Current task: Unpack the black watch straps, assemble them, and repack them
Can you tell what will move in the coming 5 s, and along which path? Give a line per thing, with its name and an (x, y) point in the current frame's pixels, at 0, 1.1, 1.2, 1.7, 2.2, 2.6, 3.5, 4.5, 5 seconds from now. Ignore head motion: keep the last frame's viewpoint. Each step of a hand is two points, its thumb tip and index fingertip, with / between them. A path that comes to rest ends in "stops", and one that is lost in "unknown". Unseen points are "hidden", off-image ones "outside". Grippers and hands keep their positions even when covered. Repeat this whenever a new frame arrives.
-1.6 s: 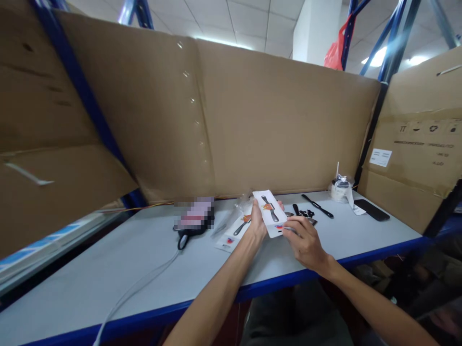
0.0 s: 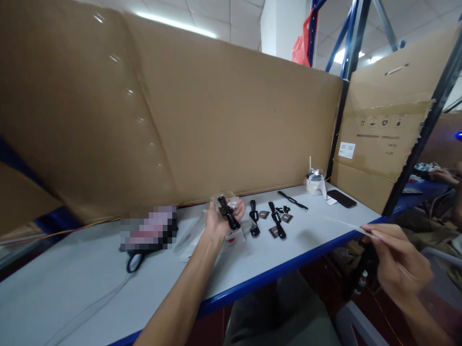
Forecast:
white printed product card: (348, 226) (319, 218) (319, 217) (319, 215) stops
clear plastic blister shell: (226, 210) (230, 209) (228, 209) (234, 208) (231, 211) (240, 222) (196, 212) (206, 205) (212, 201)
black strap-shaped tool: (228, 212) (231, 214) (230, 213) (236, 214) (245, 216) (252, 210) (270, 200) (270, 201) (268, 198)
left hand: (213, 203)/(228, 198) (215, 203)/(232, 199) (215, 203)/(232, 199) (223, 200)/(238, 198) (235, 196)/(246, 198) (251, 198)/(251, 200) (194, 200)/(194, 207) unknown
right hand: (371, 240)/(369, 234) (322, 204)/(320, 204) (322, 204)/(321, 204) (319, 199)/(317, 199) (235, 202)/(236, 210) (247, 197)/(253, 202) (265, 190)/(261, 194) (266, 192)/(263, 194) (267, 190)/(268, 191)

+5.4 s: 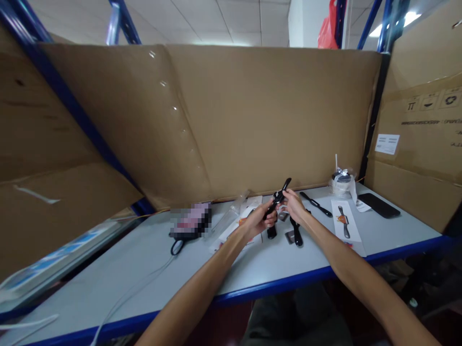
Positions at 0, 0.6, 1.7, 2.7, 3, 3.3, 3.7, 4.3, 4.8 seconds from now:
black strap-shaped tool: (278, 197) (269, 199) (273, 201) (275, 205) (271, 202) stops
left hand: (278, 199)/(279, 210) (269, 202)/(268, 214) (268, 210)/(266, 213) (269, 211)/(267, 215) stops
right hand: (282, 192)/(282, 193) (273, 197)/(275, 199) (272, 206)/(274, 211) (275, 209)/(275, 213) (275, 204)/(275, 208) (271, 201)/(274, 210) (274, 207)/(269, 206) stops

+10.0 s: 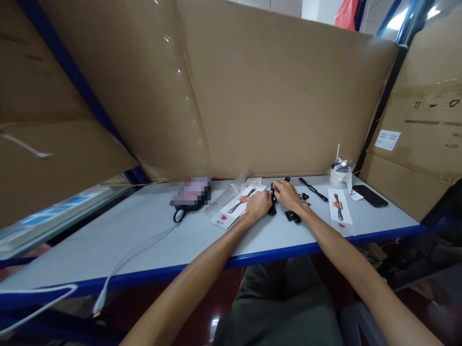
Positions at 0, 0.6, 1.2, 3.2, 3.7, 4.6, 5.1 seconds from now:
black strap-shaped tool: (274, 188) (275, 188) (273, 187) (268, 181) (275, 185) (283, 186) (268, 188)
small black clamp piece: hidden hidden hidden hidden (280, 186) (302, 169) (300, 181)
right hand: (277, 190)/(273, 190) (278, 189)/(275, 187) (278, 190)/(273, 190) (289, 192)/(290, 196) (278, 186)/(278, 190) (300, 170)/(300, 173) (300, 190)/(297, 187)

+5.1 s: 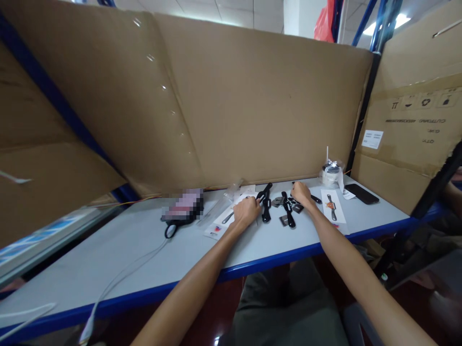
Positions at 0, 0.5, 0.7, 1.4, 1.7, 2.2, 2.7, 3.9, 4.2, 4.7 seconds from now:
black strap-shaped tool: (262, 194) (261, 196) (260, 197) (259, 197) (265, 199) (265, 201) (263, 204) stops
right hand: (294, 193)/(291, 191) (305, 187)/(305, 186) (302, 193)/(302, 190) (284, 194)/(289, 196) (281, 194)/(283, 201) (281, 194)/(280, 199) (279, 187)/(276, 192) (273, 187)/(269, 189) (279, 190)/(275, 192) (279, 193)/(276, 194)

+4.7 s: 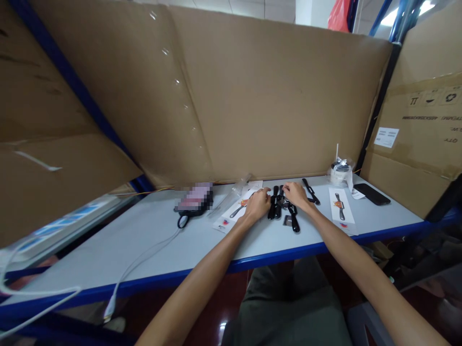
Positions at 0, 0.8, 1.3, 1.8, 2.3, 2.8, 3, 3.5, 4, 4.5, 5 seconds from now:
black strap-shaped tool: (274, 201) (274, 201) (274, 201) (274, 201) (274, 201) (274, 201) (274, 201) (274, 201) (277, 196) (272, 196) (260, 195)
black strap-shaped tool: (279, 201) (279, 201) (279, 201) (279, 201) (279, 201) (279, 201) (279, 201) (279, 201) (286, 196) (278, 198) (267, 199)
black strap-shaped tool: (293, 212) (293, 212) (293, 212) (302, 208) (302, 210) (302, 210) (302, 210) (302, 212) (298, 209) stops
square metal plate: (288, 220) (288, 220) (288, 220) (288, 220) (288, 219) (285, 208) stops
left hand: (267, 196)/(271, 190) (269, 196)/(272, 190) (269, 196)/(272, 190) (268, 196)/(271, 190) (291, 221)/(292, 195) (273, 192)/(276, 189) (268, 192)/(271, 193) (267, 193)/(270, 193) (283, 207)/(285, 198) (274, 201)/(274, 196) (269, 200)/(267, 196)
right hand: (287, 189)/(283, 190) (287, 188)/(284, 190) (286, 191)/(283, 191) (292, 200)/(288, 197) (298, 182)/(294, 184) (300, 186)/(298, 186) (291, 194)/(293, 193) (291, 196)/(287, 197) (296, 182)/(291, 182) (307, 185)/(309, 186) (303, 189)/(303, 186)

